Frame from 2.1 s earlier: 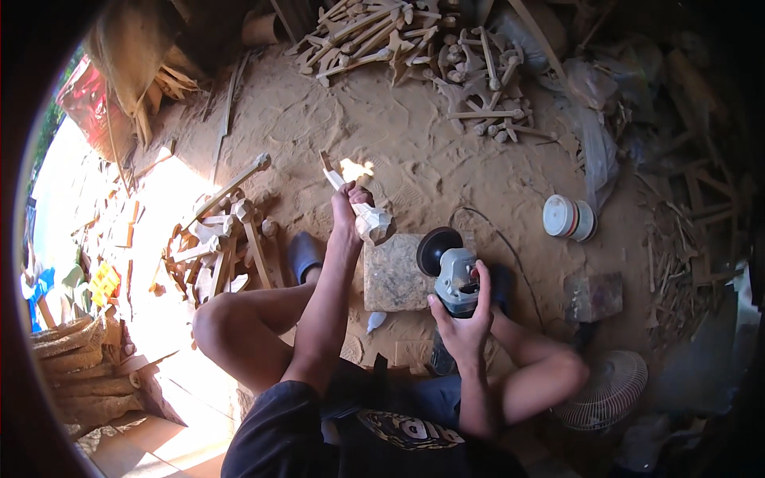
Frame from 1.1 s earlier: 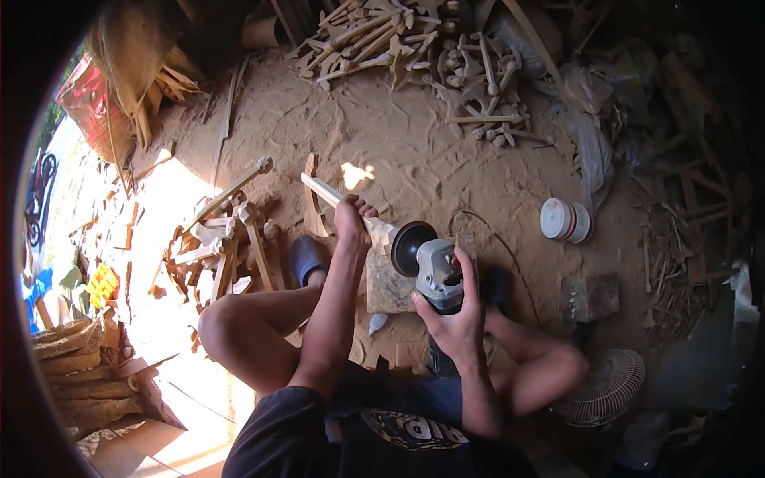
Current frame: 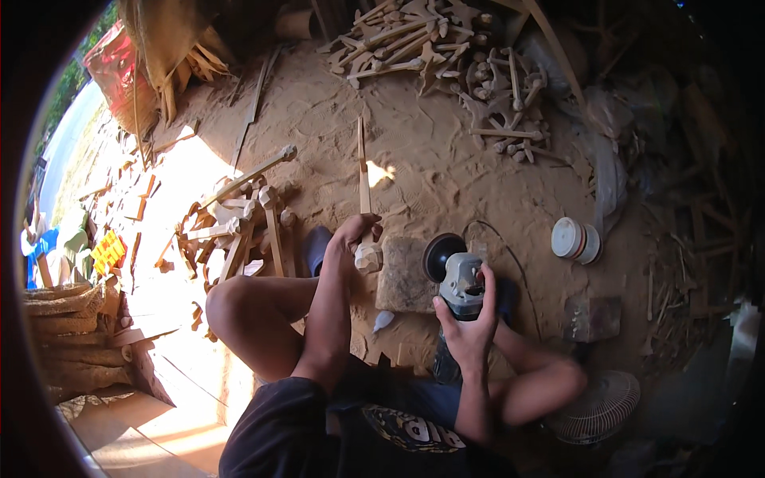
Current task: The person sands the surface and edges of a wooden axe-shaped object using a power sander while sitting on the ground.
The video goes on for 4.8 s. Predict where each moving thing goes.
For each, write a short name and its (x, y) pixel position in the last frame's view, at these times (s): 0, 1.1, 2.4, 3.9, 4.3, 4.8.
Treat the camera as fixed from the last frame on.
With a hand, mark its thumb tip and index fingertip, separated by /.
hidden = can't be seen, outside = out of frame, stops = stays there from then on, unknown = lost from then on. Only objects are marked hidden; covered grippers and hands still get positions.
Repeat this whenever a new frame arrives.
wooden axe: (365, 201) (360, 195) (351, 209) (342, 182) (343, 179) (339, 160)
blue and silver power sander: (460, 284) (435, 282) (431, 285) (440, 282) stops
left hand: (377, 216)/(377, 216) (379, 208)/(382, 212) (373, 213)/(379, 215) (370, 196)/(368, 203) (370, 196)/(369, 201) (372, 186)/(366, 191)
right hand: (439, 301)/(481, 265) (414, 300)/(450, 261) (413, 303)/(449, 267) (421, 300)/(460, 262) stops

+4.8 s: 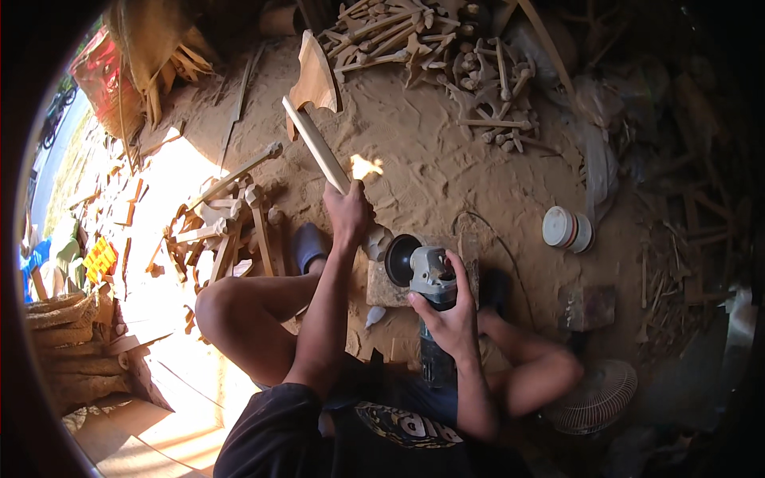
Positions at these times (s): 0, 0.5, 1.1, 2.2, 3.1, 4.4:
wooden axe: (324, 155) (324, 150) (325, 159) (411, 229) (399, 200) (391, 245)
blue and silver power sander: (432, 282) (435, 283) (445, 290) (531, 307) stops
left hand: (358, 181)/(352, 186) (359, 179)/(354, 184) (356, 180)/(352, 187) (404, 261)/(399, 257) (407, 243)/(396, 243) (397, 267)/(378, 276)
right hand: (414, 297)/(448, 252) (420, 296)/(449, 253) (431, 299)/(457, 262) (534, 300)/(544, 286) (541, 298)/(557, 284) (536, 297)/(563, 289)

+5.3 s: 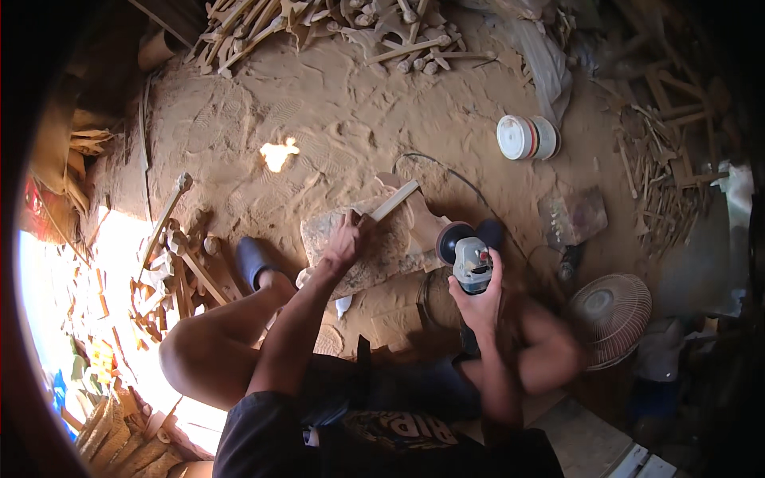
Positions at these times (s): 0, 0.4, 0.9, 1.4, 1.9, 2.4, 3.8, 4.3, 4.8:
wooden axe: (378, 214) (379, 218) (385, 222) (392, 234) (392, 233) (390, 232) (387, 229) stops
blue and silver power sander: (471, 266) (448, 277) (459, 290) (434, 304) (450, 301) (426, 302) (452, 297) (492, 270) (438, 281)
left hand: (367, 237)/(365, 217) (373, 239)/(371, 220) (378, 246)/(373, 226) (376, 259)/(376, 230) (375, 256)/(377, 231) (377, 254)/(377, 231) (376, 250)/(372, 230) (372, 249)/(370, 227) (380, 247)/(375, 226)
right hand: (450, 280)/(486, 248) (438, 293)/(467, 259) (441, 304)/(475, 278) (423, 320)/(450, 288) (436, 313)/(466, 288) (418, 322)/(443, 289) (445, 310)/(472, 284) (478, 273)/(509, 258) (432, 300)/(454, 265)

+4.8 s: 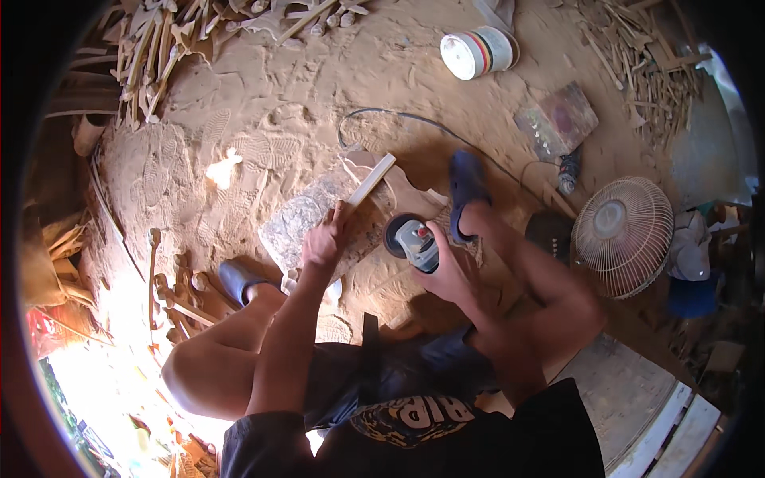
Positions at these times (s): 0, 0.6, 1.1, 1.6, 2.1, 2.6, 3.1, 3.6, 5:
wooden axe: (356, 197) (355, 199) (356, 198) (354, 199) (352, 199) (350, 235) (360, 244) stops
blue and silver power sander: (417, 245) (424, 224) (413, 218) (418, 238) (443, 207) (450, 193) (360, 208) (353, 211) (353, 198)
left hand: (351, 224)/(340, 203) (350, 226)/(340, 205) (349, 224)/(339, 204) (348, 225)/(338, 204) (347, 225)/(337, 205) (372, 248)/(362, 248) (385, 258)/(380, 267) stops
right hand: (416, 267)/(431, 221) (423, 243)/(439, 200) (411, 238)/(426, 193) (420, 259)/(435, 215) (437, 226)/(460, 190) (432, 200)/(472, 161) (351, 226)/(356, 175) (348, 230)/(351, 179) (345, 215)/(349, 167)

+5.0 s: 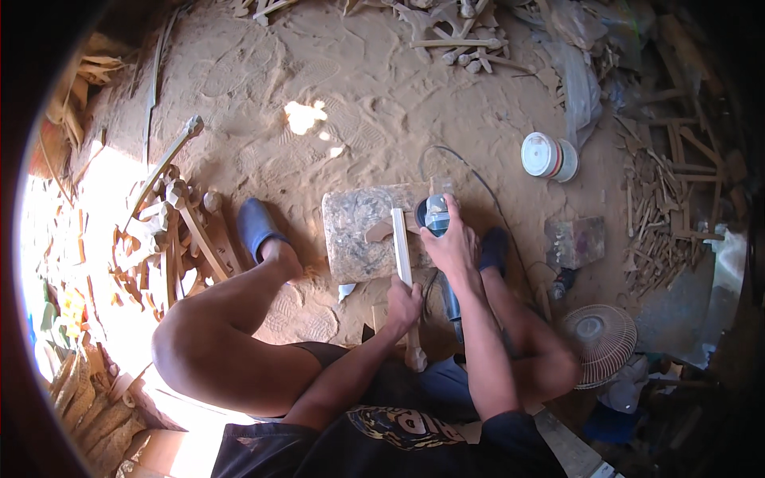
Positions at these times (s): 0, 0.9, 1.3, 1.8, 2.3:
wooden axe: (403, 259) (351, 190) (347, 195) (348, 187) (349, 186)
blue and silver power sander: (439, 222) (507, 261) (480, 259) (448, 242) (452, 242)
left hand: (418, 283)/(407, 286) (335, 207)/(335, 196) (351, 213)/(348, 202) (344, 199)/(336, 193) (344, 200)/(337, 193)
right hand: (425, 231)/(449, 196) (499, 259)/(528, 237) (467, 260)/(498, 234) (435, 242)/(465, 216) (438, 249)/(467, 223)

